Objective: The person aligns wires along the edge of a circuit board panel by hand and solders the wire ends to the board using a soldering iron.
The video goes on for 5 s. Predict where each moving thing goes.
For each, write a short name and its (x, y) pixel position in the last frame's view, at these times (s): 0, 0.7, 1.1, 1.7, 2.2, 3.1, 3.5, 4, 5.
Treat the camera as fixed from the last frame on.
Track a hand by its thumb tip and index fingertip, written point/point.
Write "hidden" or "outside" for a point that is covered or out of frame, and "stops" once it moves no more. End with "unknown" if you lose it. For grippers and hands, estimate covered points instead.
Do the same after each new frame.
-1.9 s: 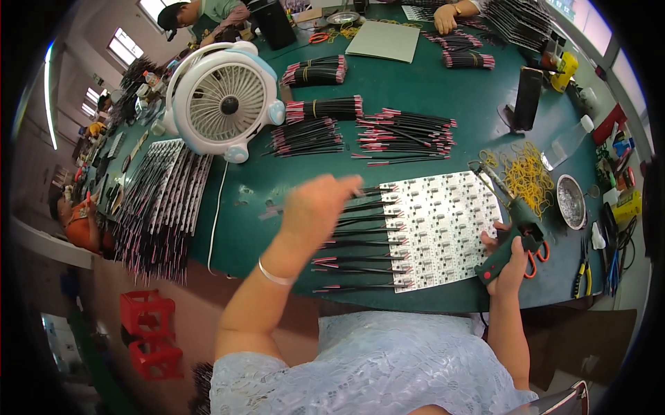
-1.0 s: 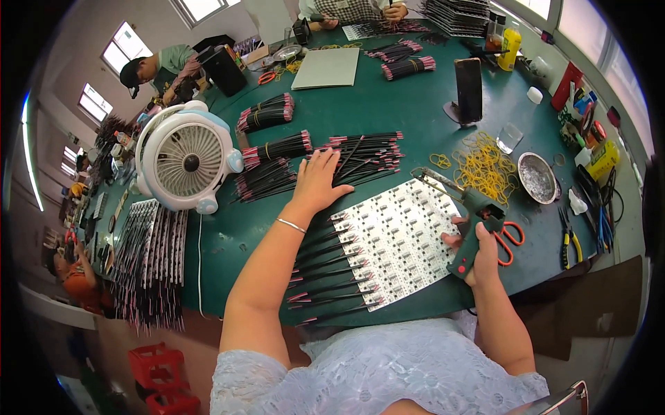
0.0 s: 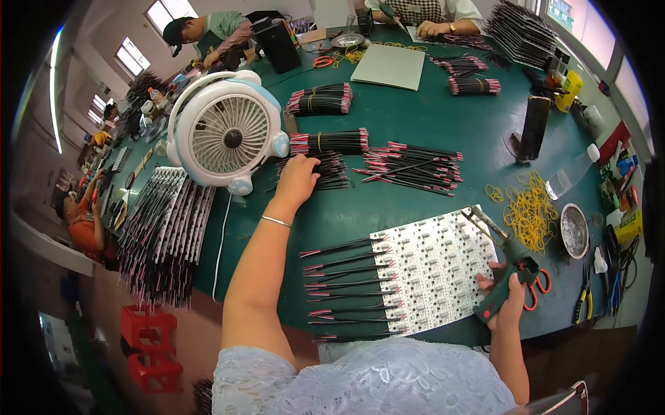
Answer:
green soldering gun: (519, 256) (517, 251) (518, 253) (517, 254) (521, 262) (562, 236) (468, 280) (463, 284) (464, 286)
handful of black wires with purple tips: (301, 169) (294, 132) (276, 170) (301, 157) (287, 171) (354, 247) stops
left hand: (316, 176)/(316, 160) (300, 140)/(297, 135) (284, 162)/(275, 149) (309, 147)/(311, 142) (294, 162)/(297, 149) (371, 247)/(382, 237) stops
right hand: (515, 273)/(504, 263) (515, 268)/(503, 259) (517, 270)/(504, 261) (515, 273)/(503, 261) (516, 276)/(507, 265) (563, 263)/(541, 241) (462, 305)/(457, 285) (453, 314)/(455, 289) (454, 315)/(454, 297)

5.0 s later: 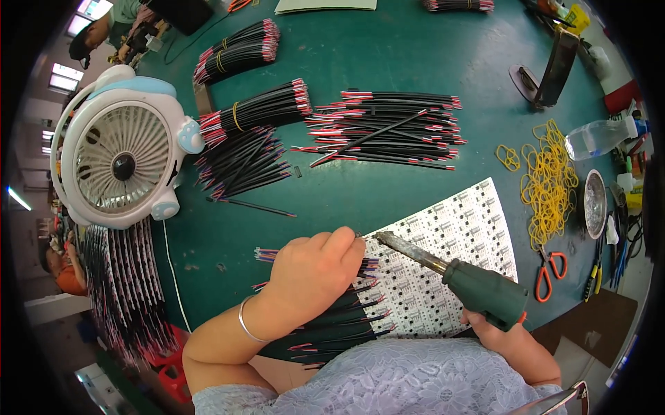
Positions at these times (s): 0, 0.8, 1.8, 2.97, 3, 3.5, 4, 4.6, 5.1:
green soldering gun: (471, 283) (461, 286) (486, 293) (471, 300) (470, 300) (476, 306) (481, 297) (469, 296) (459, 300)
handful of black wires with purple tips: (316, 261) (316, 259) (324, 282) (323, 280) (323, 280) (327, 283) (319, 279) (323, 270) (325, 273)
left hand: (342, 258)/(353, 243) (350, 258)/(351, 254) (350, 279)/(363, 269) (354, 275)/(363, 263) (354, 275)/(364, 263) (358, 278)/(355, 278) (346, 279)/(362, 261) (351, 274)/(364, 259) (357, 275)/(364, 263)
right hand: (459, 320)/(459, 299) (453, 322)/(455, 295) (470, 323)/(466, 302) (461, 332)/(463, 307) (460, 332)/(463, 308) (462, 334)/(462, 312) (467, 328)/(465, 310) (461, 331)/(461, 309) (455, 334)/(463, 300)

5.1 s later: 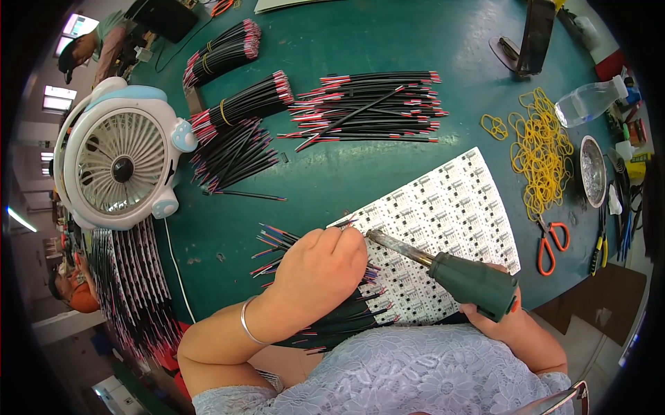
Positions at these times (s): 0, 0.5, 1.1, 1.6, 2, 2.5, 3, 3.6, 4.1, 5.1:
green soldering gun: (457, 276) (518, 248) (478, 284) (460, 292) (471, 291) (477, 291) (489, 286) (471, 288) (623, 285) (491, 300)
handful of black wires with purple tips: (318, 254) (328, 276) (323, 283) (323, 282) (322, 284) (325, 283) (321, 286) (322, 275) (325, 292) (325, 298)
left hand: (350, 254)/(355, 242) (339, 262)/(344, 230) (351, 273)/(363, 257) (354, 268)/(355, 262) (352, 274)/(358, 260) (354, 275)/(355, 270) (350, 277)/(365, 260) (353, 273)/(365, 258) (338, 283)/(356, 274) (360, 286)/(366, 271)
right hand: (456, 311)/(461, 276) (508, 287)/(499, 245) (470, 317)/(466, 298) (466, 317)/(460, 302) (467, 318)/(466, 293) (466, 320)/(467, 296) (483, 317)/(480, 285) (460, 322)/(466, 296) (606, 277)/(614, 265) (474, 324)/(472, 303)

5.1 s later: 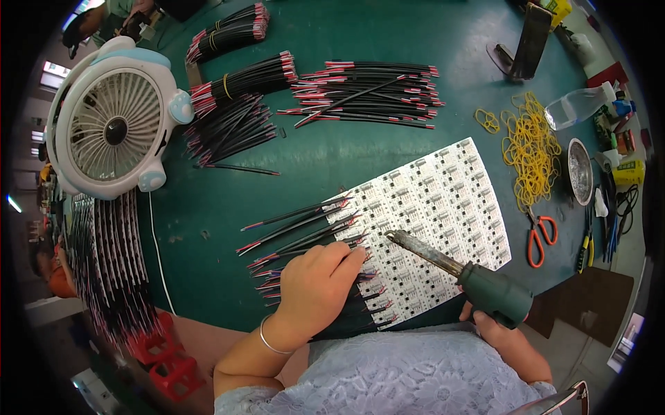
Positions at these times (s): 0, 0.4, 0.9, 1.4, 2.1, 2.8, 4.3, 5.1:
green soldering gun: (484, 287) (474, 285) (465, 279) (482, 280) (479, 295) (461, 296) (489, 293) (466, 308)
handful of black wires with purple tips: (315, 280) (317, 281) (313, 266) (313, 262) (317, 278) (320, 279) (323, 284) (321, 289)
left hand: (352, 269)/(359, 253) (353, 268)/(361, 251) (342, 258)/(354, 241) (344, 258)/(357, 240) (348, 266)/(365, 244) (355, 266)/(363, 253) (363, 274)/(370, 262) (353, 279)/(370, 268)
right hand: (467, 312)/(464, 291) (458, 314)/(456, 294) (452, 313)/(452, 292) (457, 310)/(458, 283) (460, 320)/(459, 301) (454, 318)/(452, 299) (468, 324)/(473, 291) (451, 333)/(449, 314)

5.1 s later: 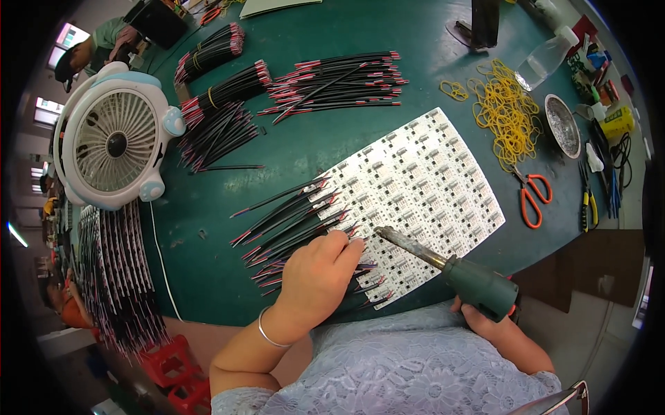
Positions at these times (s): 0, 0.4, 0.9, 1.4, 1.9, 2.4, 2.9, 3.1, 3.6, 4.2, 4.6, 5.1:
green soldering gun: (469, 280) (457, 290) (464, 291) (462, 290) (493, 283) (471, 291) (464, 295) (478, 294) (465, 300) (469, 297) (492, 295) (476, 298)
handful of black wires with purple tips: (313, 272) (313, 274) (316, 273) (318, 274) (325, 277) (321, 288) (324, 288) (325, 288) (323, 284) (324, 285) (327, 289) (327, 294)
left hand: (344, 259)/(359, 246) (343, 261)/(356, 246) (342, 260)/(357, 246) (347, 261)/(359, 247) (361, 266)/(362, 246) (355, 273)/(367, 259) (357, 271)/(366, 259) (356, 272)/(366, 261) (357, 273)/(367, 263) (358, 273)/(366, 264) (363, 273)/(372, 264) (370, 282)/(375, 276)
right hand: (456, 309)/(451, 289) (448, 316)/(445, 287) (455, 309)/(454, 286) (455, 308)/(452, 288) (479, 305)/(476, 284) (461, 317)/(458, 298) (460, 310)/(453, 299) (465, 318)/(462, 299) (458, 325)/(454, 304) (465, 312)/(460, 296) (478, 317)/(472, 298) (470, 329)/(466, 309)

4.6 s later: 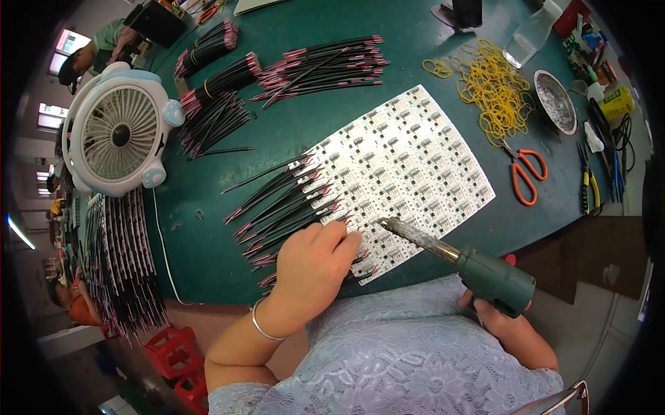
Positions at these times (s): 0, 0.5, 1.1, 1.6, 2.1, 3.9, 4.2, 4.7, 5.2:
green soldering gun: (484, 274) (468, 278) (477, 278) (467, 276) (469, 283) (466, 275) (473, 273) (464, 275) (470, 273)
left hand: (347, 248)/(355, 238) (356, 259)/(360, 252) (358, 257)/(358, 252) (355, 259)/(363, 252) (355, 259)/(362, 253) (357, 258)/(361, 252) (356, 257)/(360, 251) (347, 266)/(349, 248) (267, 190)/(259, 180)
right hand: (470, 298)/(463, 277) (463, 312)/(458, 289) (476, 304)/(464, 278) (467, 314)/(461, 288) (467, 310)/(461, 293) (473, 306)/(462, 279) (471, 309)/(466, 284) stops

